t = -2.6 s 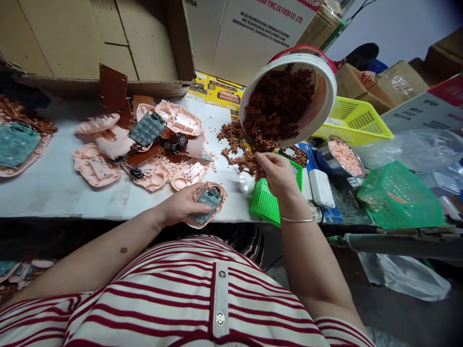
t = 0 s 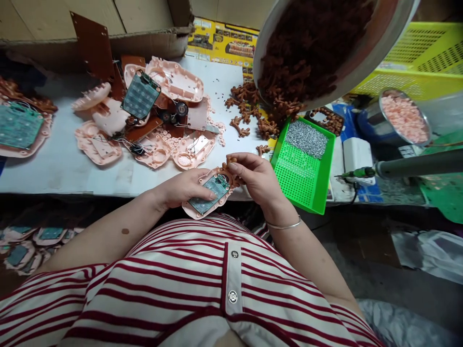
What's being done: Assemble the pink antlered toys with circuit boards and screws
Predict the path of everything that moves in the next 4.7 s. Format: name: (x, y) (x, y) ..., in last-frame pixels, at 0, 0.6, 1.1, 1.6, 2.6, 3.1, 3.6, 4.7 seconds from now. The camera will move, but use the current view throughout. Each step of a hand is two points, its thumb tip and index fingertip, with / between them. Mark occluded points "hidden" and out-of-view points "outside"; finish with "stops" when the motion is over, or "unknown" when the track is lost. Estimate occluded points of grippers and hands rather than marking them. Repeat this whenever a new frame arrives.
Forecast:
pink toy shell with circuit board: (210, 194) (209, 193) (211, 190) (89, 159) (23, 132) (17, 137) stops
brown plastic antler: (231, 171) (227, 169) (227, 165) (166, 146) (35, 105) stops
pink plastic toy shell: (193, 149) (193, 149) (193, 149) (193, 149) (191, 153) (169, 146) (142, 139) (120, 154)
left hand: (220, 201)/(223, 188) (220, 199)/(223, 188) (218, 193)/(223, 182) (109, 159)/(115, 138) (52, 131)/outside (174, 154)/(179, 123) (128, 134)/(154, 115) (103, 155)/(128, 121)
right hand: (229, 164)/(228, 158) (220, 166)/(227, 164) (233, 169)/(231, 169) (229, 172)/(227, 173) (207, 160)/(203, 161) (171, 163)/(169, 159) (180, 141)/(168, 117) (178, 135)/(178, 134)

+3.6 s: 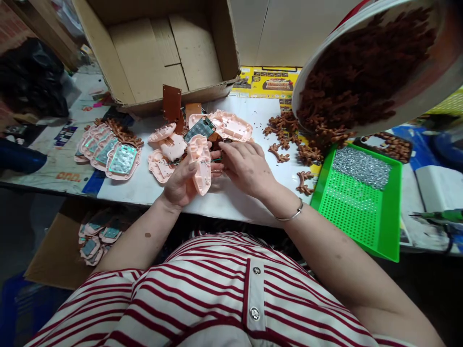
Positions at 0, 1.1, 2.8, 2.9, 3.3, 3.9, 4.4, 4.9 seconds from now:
pink plastic toy shell: (200, 165) (183, 176) (205, 190) (209, 192) (220, 197) (234, 203) (235, 205) (240, 208)
green and brown circuit board with wired speaker: hidden (220, 180) (239, 202) (261, 226) (262, 239) (268, 240) (267, 223) (260, 223)
left hand: (198, 163)/(210, 146) (180, 178)/(191, 151) (201, 209)/(225, 169) unknown
right hand: (226, 166)/(218, 146) (222, 160)/(222, 158) (269, 196)/(260, 188) (263, 202)/(252, 191) (250, 195)/(241, 187) (256, 195)/(252, 189) (255, 192)/(249, 186) (244, 190)/(249, 183)

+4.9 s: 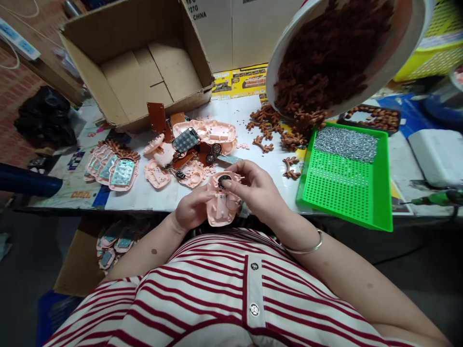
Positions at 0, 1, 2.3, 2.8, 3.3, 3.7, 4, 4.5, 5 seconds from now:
pink plastic toy shell: (223, 200) (208, 194) (218, 205) (219, 210) (217, 210) (220, 210) (220, 210) (221, 210) (219, 205)
green and brown circuit board with wired speaker: (240, 209) (236, 212) (243, 171) (245, 177) (240, 179) (239, 181) (239, 179) (233, 186) (222, 206)
left hand: (215, 192)/(231, 179) (213, 174)/(214, 176) (233, 195)/(230, 186) (230, 197)/(232, 193) (229, 205)/(231, 197) (231, 203)/(232, 192) (227, 197)/(233, 192) (228, 199)/(229, 198) (225, 197)/(229, 191)
right hand: (222, 182)/(228, 176) (237, 210)/(229, 178) (236, 172)/(246, 179) (242, 179)/(253, 165) (239, 180)/(248, 167) (239, 183)/(243, 170) (240, 181)/(244, 169) (238, 194)/(230, 187) (228, 220)/(224, 220)

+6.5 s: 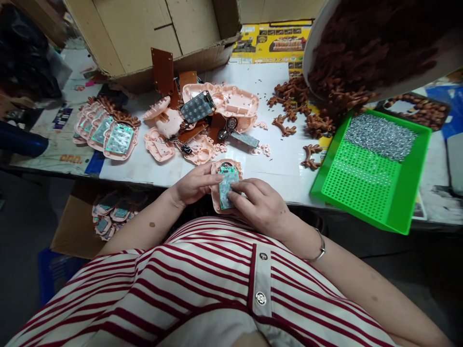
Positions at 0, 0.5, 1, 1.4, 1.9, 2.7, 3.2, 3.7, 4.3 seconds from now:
pink plastic toy shell: (226, 186) (225, 187) (226, 187) (227, 184) (231, 181) (232, 177) (255, 178) (298, 182) (296, 180)
green and brown circuit board with wired speaker: (229, 187) (228, 189) (228, 188) (228, 186) (232, 181) (232, 177) (254, 179) (298, 182) (296, 180)
gray electric screwdriver: (461, 194) (461, 194) (461, 194) (461, 194) (461, 194) (461, 194) (461, 194) outside outside
left hand: (225, 180)/(237, 171) (234, 176)/(237, 172) (235, 174)/(239, 172) (236, 173)/(240, 167) (244, 178)/(241, 160) (246, 177)/(242, 161) (272, 183)/(266, 165) (321, 186)/(311, 170) (322, 182)/(306, 168)
right hand: (229, 201)/(228, 197) (221, 210)/(225, 182) (219, 209)/(225, 174) (217, 205)/(227, 165) (223, 198)/(234, 160) (238, 182)/(236, 160) unknown

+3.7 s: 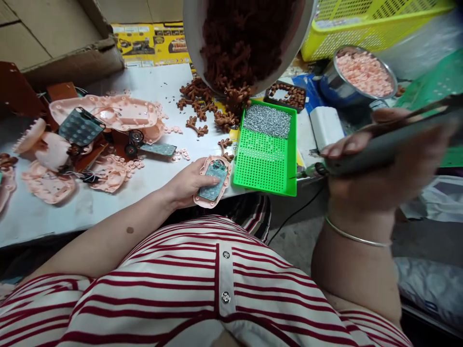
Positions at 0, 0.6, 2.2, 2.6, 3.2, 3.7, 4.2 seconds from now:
gray electric screwdriver: (304, 140) (341, 93) hidden (297, 116) (290, 116) (340, 87) (333, 85)

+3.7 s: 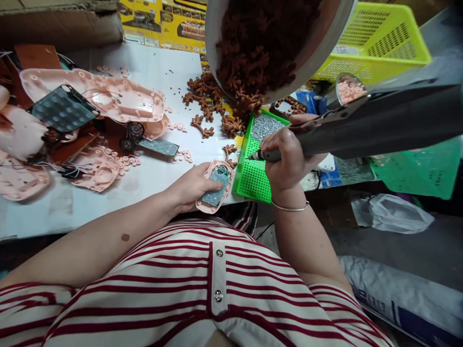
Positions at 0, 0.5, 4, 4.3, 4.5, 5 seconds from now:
pink plastic toy shell: (215, 187) (214, 185) (176, 197) (143, 204) (131, 204) (137, 201)
green and brown circuit board with wired speaker: (216, 187) (215, 186) (177, 197) (144, 204) (131, 204) (138, 201)
gray electric screwdriver: (369, 125) (360, 120) (359, 218) stops
left hand: (228, 189)/(228, 174) (228, 188)/(225, 175) (189, 199)/(194, 178) (153, 207)/(162, 184) (139, 208)/(153, 184) (141, 205)/(154, 180)

